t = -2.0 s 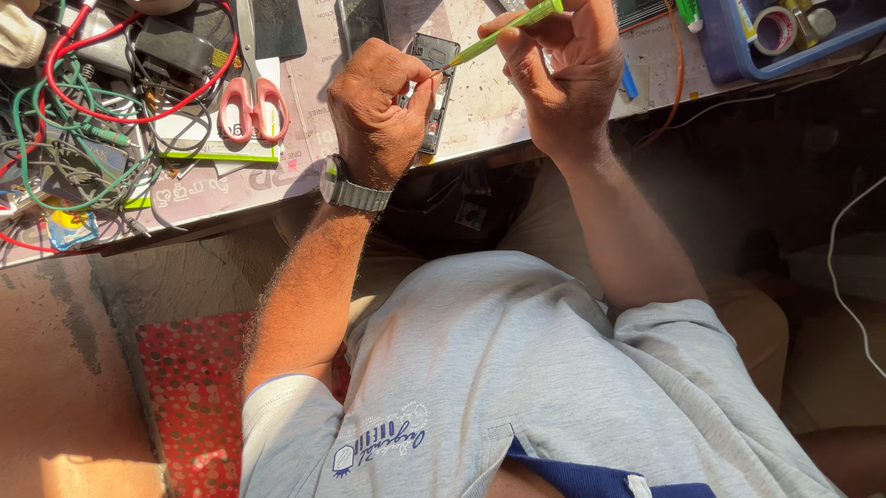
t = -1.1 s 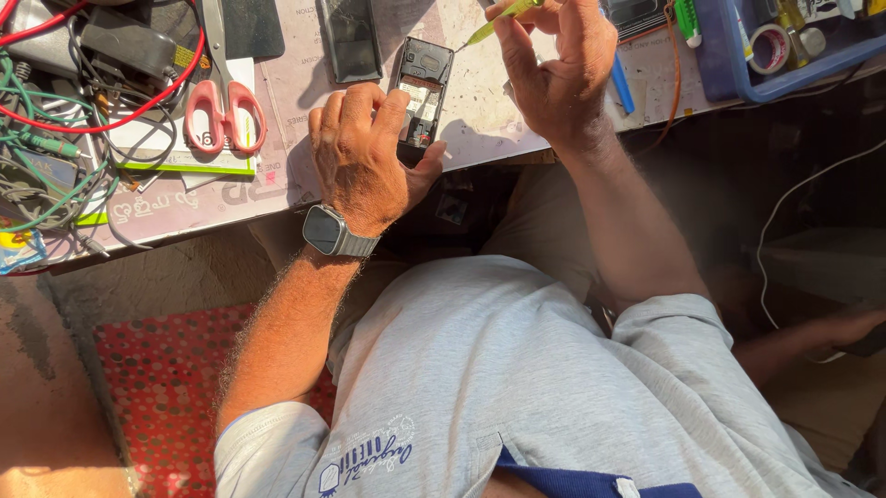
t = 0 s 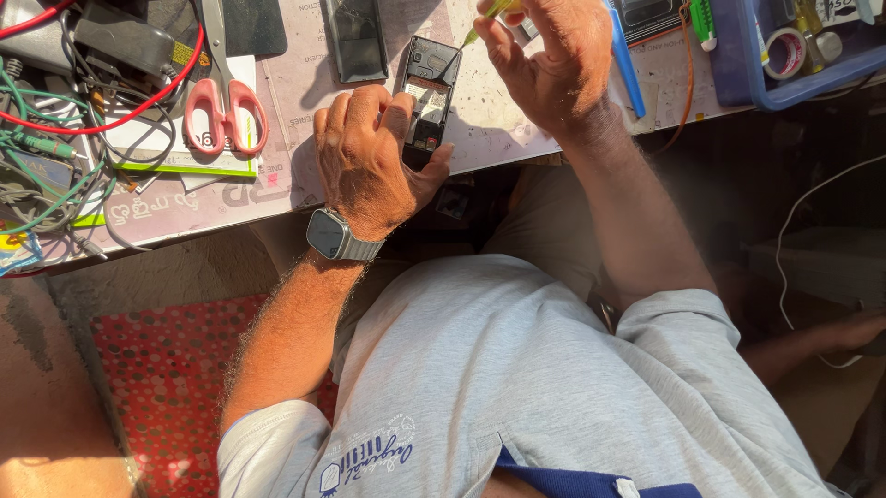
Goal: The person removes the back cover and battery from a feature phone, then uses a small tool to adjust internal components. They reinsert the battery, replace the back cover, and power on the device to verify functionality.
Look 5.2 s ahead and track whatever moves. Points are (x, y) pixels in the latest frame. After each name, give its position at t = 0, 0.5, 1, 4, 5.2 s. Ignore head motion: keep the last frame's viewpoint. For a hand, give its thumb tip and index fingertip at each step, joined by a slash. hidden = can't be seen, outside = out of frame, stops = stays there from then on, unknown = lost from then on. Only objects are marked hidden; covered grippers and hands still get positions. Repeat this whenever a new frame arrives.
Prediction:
black feature phone: (426, 95) (424, 96) (423, 96) (415, 94) (347, 74)
flat dark phone battery: hidden hidden hidden (528, 103) (545, 80)
left hand: (454, 144)/(408, 103) (447, 143)/(405, 101) (446, 143)/(406, 103) (441, 139)/(395, 94) (337, 75)/(348, 70)
right hand: (478, 18)/outside (458, 23)/(463, 5) (461, 22)/outside unknown

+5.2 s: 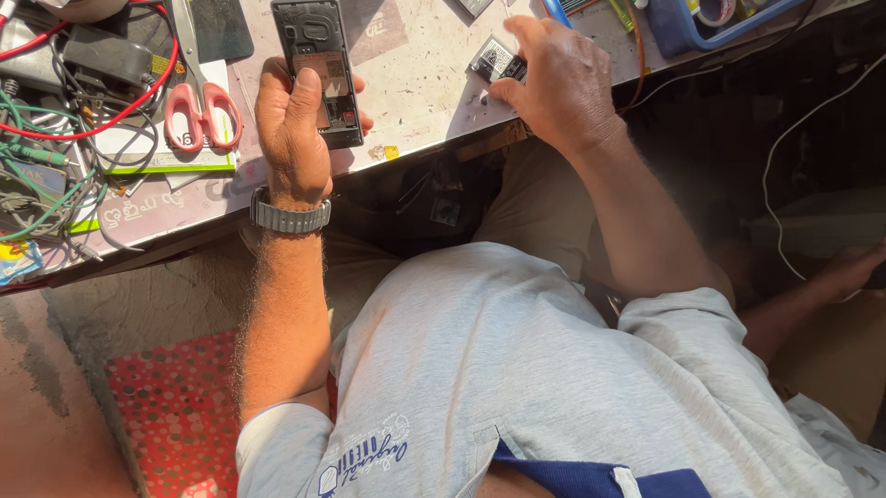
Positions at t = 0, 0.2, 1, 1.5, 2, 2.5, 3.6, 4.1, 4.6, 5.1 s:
black feature phone: (318, 73) (313, 77) (309, 81) (288, 86) (318, 93) (339, 94) (373, 101) (375, 106) (374, 107) (374, 98)
flat dark phone battery: (498, 64) (503, 69) (532, 67) (526, 71) (499, 74) (463, 121) (420, 112) (382, 119) (379, 125) (380, 112)
left hand: (308, 73)/(319, 70) (300, 77)/(313, 71) (296, 78)/(308, 68) (277, 90)/(290, 72) (298, 98)/(323, 67) (309, 91)/(355, 79) (324, 95)/(397, 93) (325, 95)/(402, 86) (356, 103)/(400, 94) (353, 95)/(394, 81)
right hand: (492, 91)/(513, 32) (495, 76)/(508, 48) (535, 75)/(545, 81) (544, 81)/(546, 79) (493, 97)/(522, 85) (482, 128)/(474, 90) (441, 95)/(446, 89) (395, 110)/(399, 89) (385, 113)/(392, 92) (380, 118)/(395, 65)

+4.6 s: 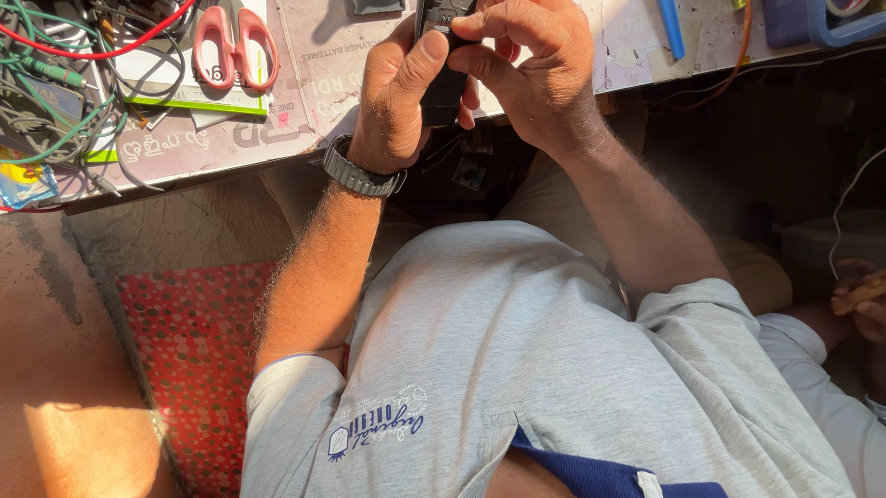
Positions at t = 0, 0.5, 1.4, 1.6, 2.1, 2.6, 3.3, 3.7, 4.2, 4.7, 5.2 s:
flat dark phone battery: (446, 72) (452, 57) (459, 56) (457, 56) (465, 46) (471, 53) (484, 40) (487, 39) (498, 25) (493, 29) outside
left hand: (425, 40)/(471, 37) (421, 31)/(465, 19) (389, 23)/(467, 31) (389, 22)/(465, 32) (385, 24)/(468, 27) (383, 35)/(461, 39) (385, 48)/(459, 36) (384, 49)/(457, 38) (389, 46)/(459, 37) (387, 45)/(454, 35) (402, 36)/(462, 18)
right hand: (452, 58)/(465, 32) (444, 63)/outside (467, 39)/(463, 17) (468, 41)/(466, 21) (469, 37)/(473, 24) (459, 59)/(460, 29) (477, 57)/(485, 31) (466, 63)/(477, 37) (463, 63)/(469, 29) (489, 52)/(493, 32) outside

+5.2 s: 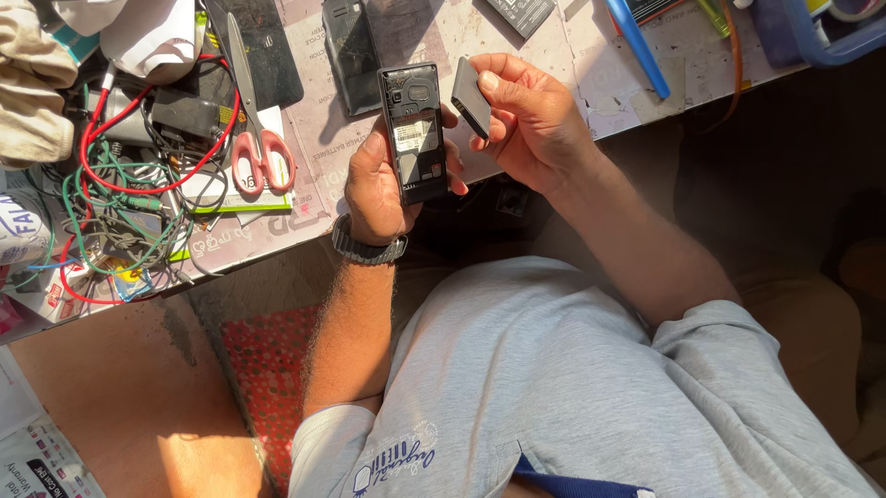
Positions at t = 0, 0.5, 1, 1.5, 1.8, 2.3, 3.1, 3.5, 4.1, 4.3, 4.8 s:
black feature phone: (414, 133) (417, 149) (423, 158) (423, 156) (421, 150) (450, 141) (429, 199) (428, 205) (441, 177) (444, 171) (446, 152)
flat dark phone battery: (472, 98) (428, 153) (445, 145) (417, 159) (420, 163) (497, 132) stops
left hand: (372, 136)/(430, 102) (380, 151)/(433, 133) (383, 165)/(430, 146) (387, 161)/(430, 147) (379, 154)/(426, 133) (439, 174)/(452, 128) (434, 225)/(409, 197) (437, 219)/(416, 193) (402, 188)/(394, 159) (430, 224)/(407, 168) (409, 193)/(397, 129)
right hand: (492, 72)/(469, 69) (473, 141)/(464, 102) (486, 151)/(485, 112) (426, 197)/(439, 174) (451, 161)/(467, 145) unknown

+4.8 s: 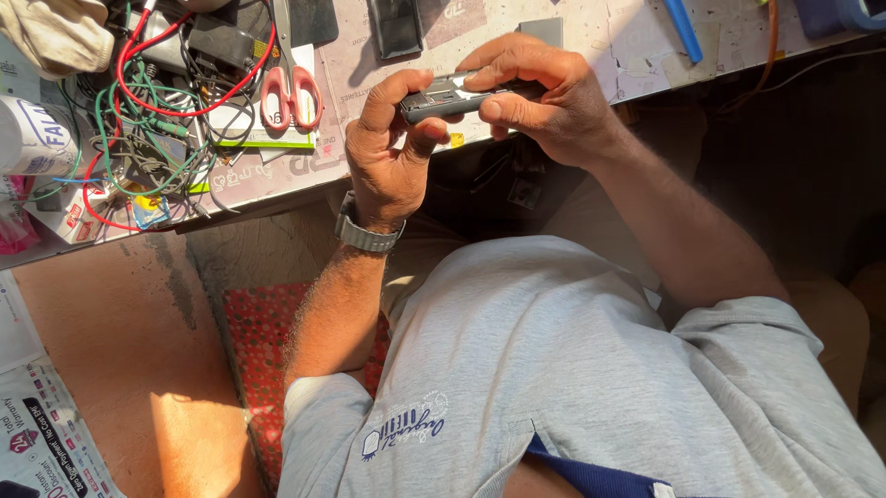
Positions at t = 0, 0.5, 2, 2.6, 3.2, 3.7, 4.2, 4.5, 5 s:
black feature phone: (468, 95) (384, 55) (441, 68) (443, 71) (439, 70) (437, 69) (440, 60) stops
flat dark phone battery: (540, 35) hidden (447, 62) (452, 62) (443, 64) stops
left hand: (429, 129)/(422, 68) (389, 82)/(397, 49) (391, 72)/(456, 52) (418, 81)/(459, 59) (414, 86)/(454, 54) (385, 81)/(457, 51) (424, 84)/(456, 53) (429, 82)/(456, 46) (429, 80)/(449, 39)

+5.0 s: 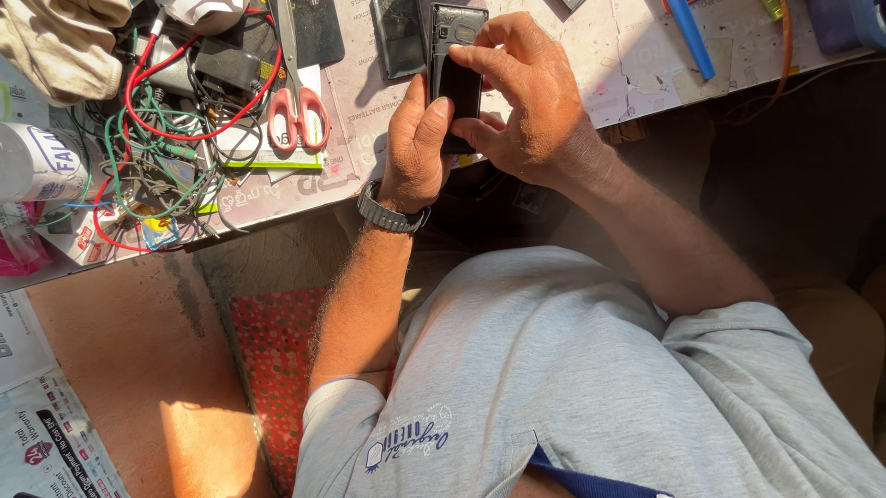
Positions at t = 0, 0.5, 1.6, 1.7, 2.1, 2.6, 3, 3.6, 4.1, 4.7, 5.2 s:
flat dark phone battery: (458, 89) (456, 98) (453, 107) (448, 97) hidden hidden hidden hidden hidden hidden hidden
left hand: (442, 101)/(462, 58) (431, 103)/(461, 56) (433, 87)/(452, 70) (430, 79)/(447, 64) (428, 88)/(426, 56) (449, 99)/(427, 79) (446, 120)/(436, 78) (446, 118)/(436, 78) (445, 117)/(435, 79) (446, 118)/(437, 80) (437, 98)/(431, 65)
right hand: (459, 121)/(458, 57) (457, 157)/(461, 65) (468, 155)/(451, 81) (465, 156)/(451, 85) (462, 145)/(461, 101) (491, 108)/(476, 100) (501, 99)/(493, 103) (499, 97)/(493, 103) (497, 98)/(492, 102) (497, 98)/(492, 102) (489, 110)/(469, 87)

